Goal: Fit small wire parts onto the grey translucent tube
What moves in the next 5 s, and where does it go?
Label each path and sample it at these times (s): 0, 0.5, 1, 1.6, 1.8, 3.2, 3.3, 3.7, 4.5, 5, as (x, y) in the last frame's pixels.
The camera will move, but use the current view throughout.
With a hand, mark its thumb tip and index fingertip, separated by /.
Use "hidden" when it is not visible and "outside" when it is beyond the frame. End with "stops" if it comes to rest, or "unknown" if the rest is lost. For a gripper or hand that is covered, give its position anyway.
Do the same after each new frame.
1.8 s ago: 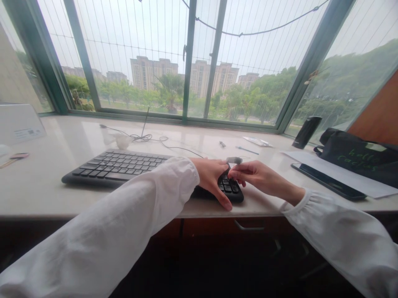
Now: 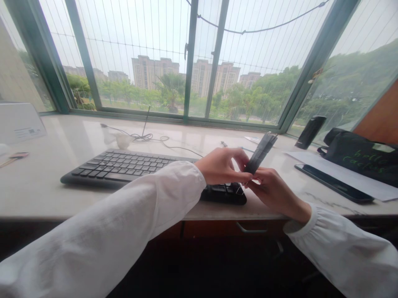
grey keycap puller with wire loops: (259, 155) (257, 158) (251, 157) (253, 153) (252, 154) (253, 155) (253, 155) (254, 154) (254, 153) (258, 143)
left hand: (253, 180)/(249, 171) (245, 189)/(247, 174) (246, 190)/(250, 171) (256, 182)/(249, 168) (248, 190)/(247, 164) (236, 211)/(238, 179) unknown
right hand: (243, 179)/(243, 188) (242, 179)/(236, 184) (242, 195)/(236, 186) (237, 180)/(239, 182) (236, 182)/(235, 181) (238, 177)/(238, 180) (238, 177)/(238, 180) (238, 176)/(239, 179) (238, 175)/(240, 179) (245, 158)/(245, 171)

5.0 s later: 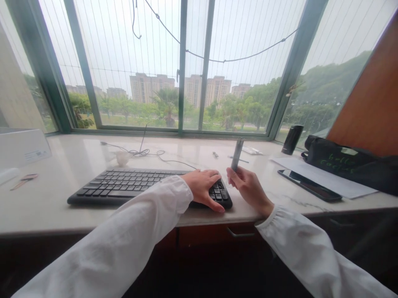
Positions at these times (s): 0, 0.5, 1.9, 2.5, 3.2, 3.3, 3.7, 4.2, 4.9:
grey keycap puller with wire loops: (237, 156) (242, 155) (232, 164) (236, 163) (243, 167) stops
left hand: (223, 214)/(223, 179) (222, 209)/(222, 177) (220, 177)/(223, 175) (223, 177)/(223, 178) (226, 181)/(225, 182) (225, 181)/(225, 182) (226, 181)/(225, 182) (226, 181)/(227, 181) (227, 184)/(227, 183)
right hand: (227, 169)/(230, 180) (229, 168)/(229, 169) (224, 181)/(223, 174) (229, 184)/(228, 178) stops

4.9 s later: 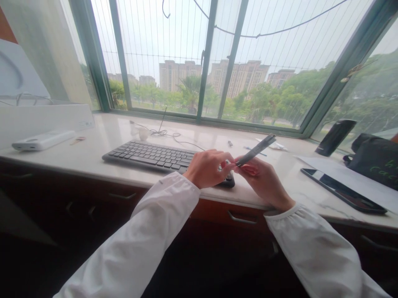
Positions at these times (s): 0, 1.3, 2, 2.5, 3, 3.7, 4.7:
grey keycap puller with wire loops: (254, 151) (255, 149) (266, 162) (265, 173) (264, 176) (261, 161) (246, 164)
left hand: (232, 165)/(233, 165) (233, 164)/(231, 166) (241, 172)/(236, 162) (237, 167)/(232, 161) (235, 167)/(230, 164) (233, 157)/(229, 150) (217, 150)/(220, 131)
right hand: (233, 168)/(233, 164) (242, 158)/(238, 159) (249, 168)/(248, 160) (246, 173)/(248, 166) (247, 175)/(249, 169) (257, 167)/(251, 153) (251, 167)/(247, 152)

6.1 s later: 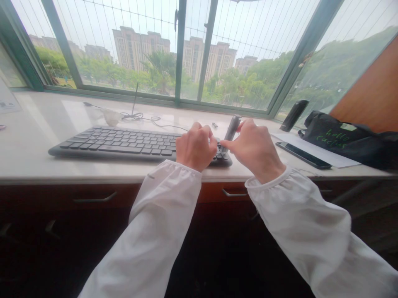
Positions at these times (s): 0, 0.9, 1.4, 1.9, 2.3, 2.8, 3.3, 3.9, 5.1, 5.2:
grey keycap puller with wire loops: (231, 132) (223, 130) (243, 129) (238, 138) (244, 145) (219, 122) (231, 106) (241, 111) (247, 114) (251, 112)
left hand: (211, 137)/(208, 139) (210, 137)/(208, 140) (211, 138)/(208, 141) (221, 139)/(220, 138) (238, 155)/(233, 146) (214, 120)/(208, 118) (244, 97)/(237, 98) (214, 147)/(216, 127) (214, 162)/(221, 136) (214, 166)/(222, 137)
right hand: (221, 143)/(235, 130) (216, 140)/(227, 129) (237, 132)/(243, 127) (250, 128)/(247, 133) (261, 123)/(252, 132) (260, 121)/(261, 113) (220, 115)/(220, 122) (232, 117)/(230, 124) (234, 116)/(235, 128) (235, 114)/(238, 125)

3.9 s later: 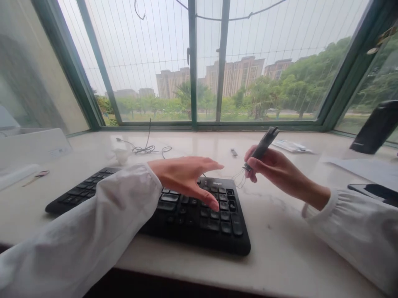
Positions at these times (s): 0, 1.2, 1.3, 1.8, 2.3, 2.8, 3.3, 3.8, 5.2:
grey keycap puller with wire loops: (262, 149) (274, 153) (282, 149) (290, 147) (298, 144) (297, 144) (295, 144) (294, 145) (286, 139)
left hand: (218, 209)/(227, 166) (215, 247)/(234, 183) (215, 252)/(236, 184) (217, 252)/(240, 181) (214, 256)/(239, 172) (212, 257)/(237, 174) (214, 258)/(238, 180) (217, 261)/(235, 182) (222, 260)/(240, 179)
right hand: (247, 159)/(248, 165) (250, 157)/(256, 172) (253, 153)/(260, 167) (261, 150)/(271, 162) (264, 151)/(269, 166) (261, 151)/(268, 166) (261, 151)/(268, 166) (261, 151)/(268, 165) (257, 146)/(263, 158)

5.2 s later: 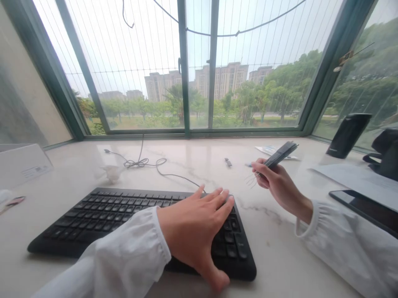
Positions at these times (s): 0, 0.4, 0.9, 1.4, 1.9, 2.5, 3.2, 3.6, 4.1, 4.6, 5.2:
grey keycap puller with wire loops: (277, 157) (269, 161) (272, 160) (268, 161) (267, 162) (264, 167) (266, 187) (255, 181) (244, 178) (245, 180) (234, 177)
left hand: (228, 291)/(238, 198) (231, 257)/(233, 189) (235, 246)/(226, 187) (236, 246)/(226, 188) (236, 245)/(227, 189) (235, 245)/(225, 191) stops
right hand: (251, 163)/(257, 174) (244, 166)/(250, 176) (247, 165)/(253, 176) (245, 169)/(252, 178) (244, 170)/(250, 179) (243, 178)/(248, 188) (232, 205)/(248, 208) (231, 198)/(244, 205) (228, 201)/(231, 202) (231, 204)/(235, 206) (229, 207)/(224, 193)

